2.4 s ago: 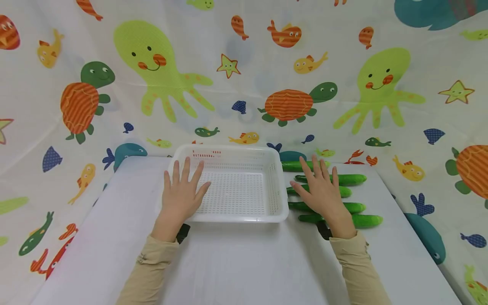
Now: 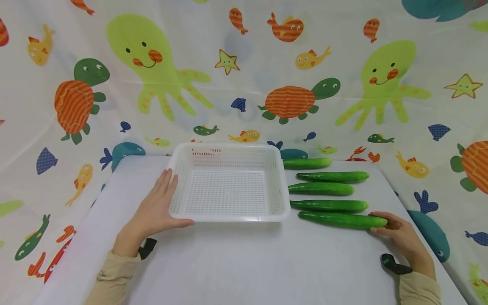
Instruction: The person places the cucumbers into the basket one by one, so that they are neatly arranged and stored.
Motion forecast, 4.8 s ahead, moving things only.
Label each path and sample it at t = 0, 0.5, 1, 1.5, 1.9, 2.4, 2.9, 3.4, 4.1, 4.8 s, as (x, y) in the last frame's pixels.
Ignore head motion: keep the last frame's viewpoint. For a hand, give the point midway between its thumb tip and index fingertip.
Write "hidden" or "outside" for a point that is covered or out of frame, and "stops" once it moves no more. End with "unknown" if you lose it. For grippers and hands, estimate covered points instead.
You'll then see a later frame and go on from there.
green cucumber: (343, 220) (346, 221) (346, 221) (349, 216) (349, 202) (344, 182) (325, 166) (298, 149) (257, 140) (231, 151)
right hand: (367, 221) (369, 227) (373, 226) (380, 220) (381, 208) (377, 188) (356, 169) (326, 151) (283, 138) (250, 146)

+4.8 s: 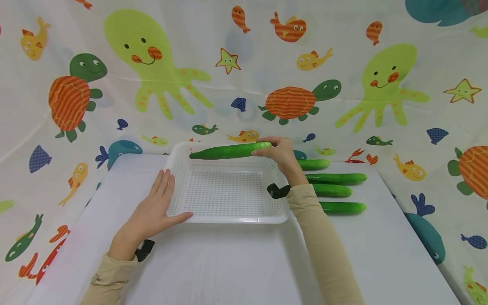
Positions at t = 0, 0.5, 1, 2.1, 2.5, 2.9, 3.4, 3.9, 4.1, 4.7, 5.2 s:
green cucumber: (231, 152) (222, 158) (224, 164) (224, 170) stops
right hand: (250, 147) (241, 153) (243, 159) (245, 170) (246, 158) (260, 147) (289, 143) (340, 149) (357, 154) (361, 186) (352, 202)

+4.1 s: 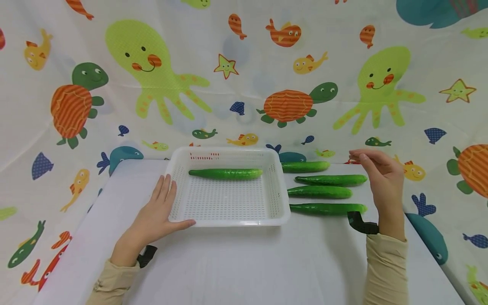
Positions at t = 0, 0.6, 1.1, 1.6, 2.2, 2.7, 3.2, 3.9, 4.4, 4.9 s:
green cucumber: (328, 209) (328, 209) (328, 209) (329, 210) (333, 206) (340, 200) (345, 189) (338, 178) (322, 174) (308, 173)
right hand: (355, 154) (361, 187) (352, 203) (348, 212) (354, 209) (364, 204) (372, 195) (362, 183) (348, 180) (335, 179)

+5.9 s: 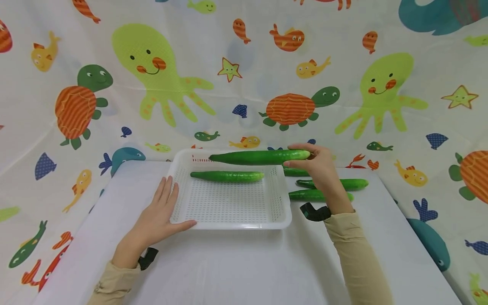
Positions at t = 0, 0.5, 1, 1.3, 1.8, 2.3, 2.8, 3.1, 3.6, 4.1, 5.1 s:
green cucumber: (260, 158) (236, 163) (228, 173) (226, 178) (226, 184) stops
right hand: (282, 156) (250, 158) (239, 168) (241, 174) (246, 184) (247, 185) (244, 175) (249, 165) (286, 160) (322, 172) (348, 187)

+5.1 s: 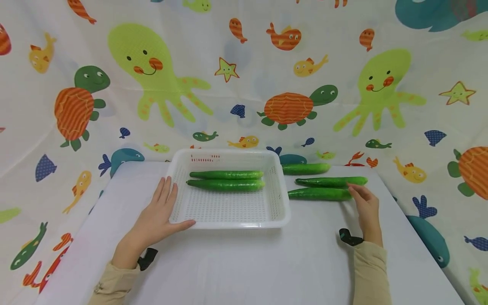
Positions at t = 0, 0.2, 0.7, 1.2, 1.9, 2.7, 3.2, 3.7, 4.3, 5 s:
green cucumber: (319, 194) (319, 194) (320, 194) (322, 196) (328, 195) (336, 187) (337, 175) (326, 165) (286, 169) (242, 179)
right hand: (347, 184) (346, 186) (341, 192) (336, 201) (348, 200) (359, 194) (365, 184) (354, 173) (313, 171) (262, 176)

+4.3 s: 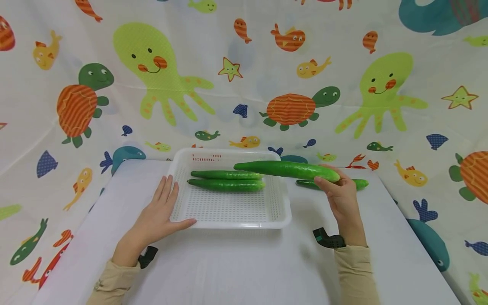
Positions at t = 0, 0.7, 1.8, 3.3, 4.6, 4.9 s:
green cucumber: (288, 169) (243, 179) (224, 195) stops
right hand: (315, 172) (263, 176) (249, 192) (266, 186) (360, 181) (356, 186)

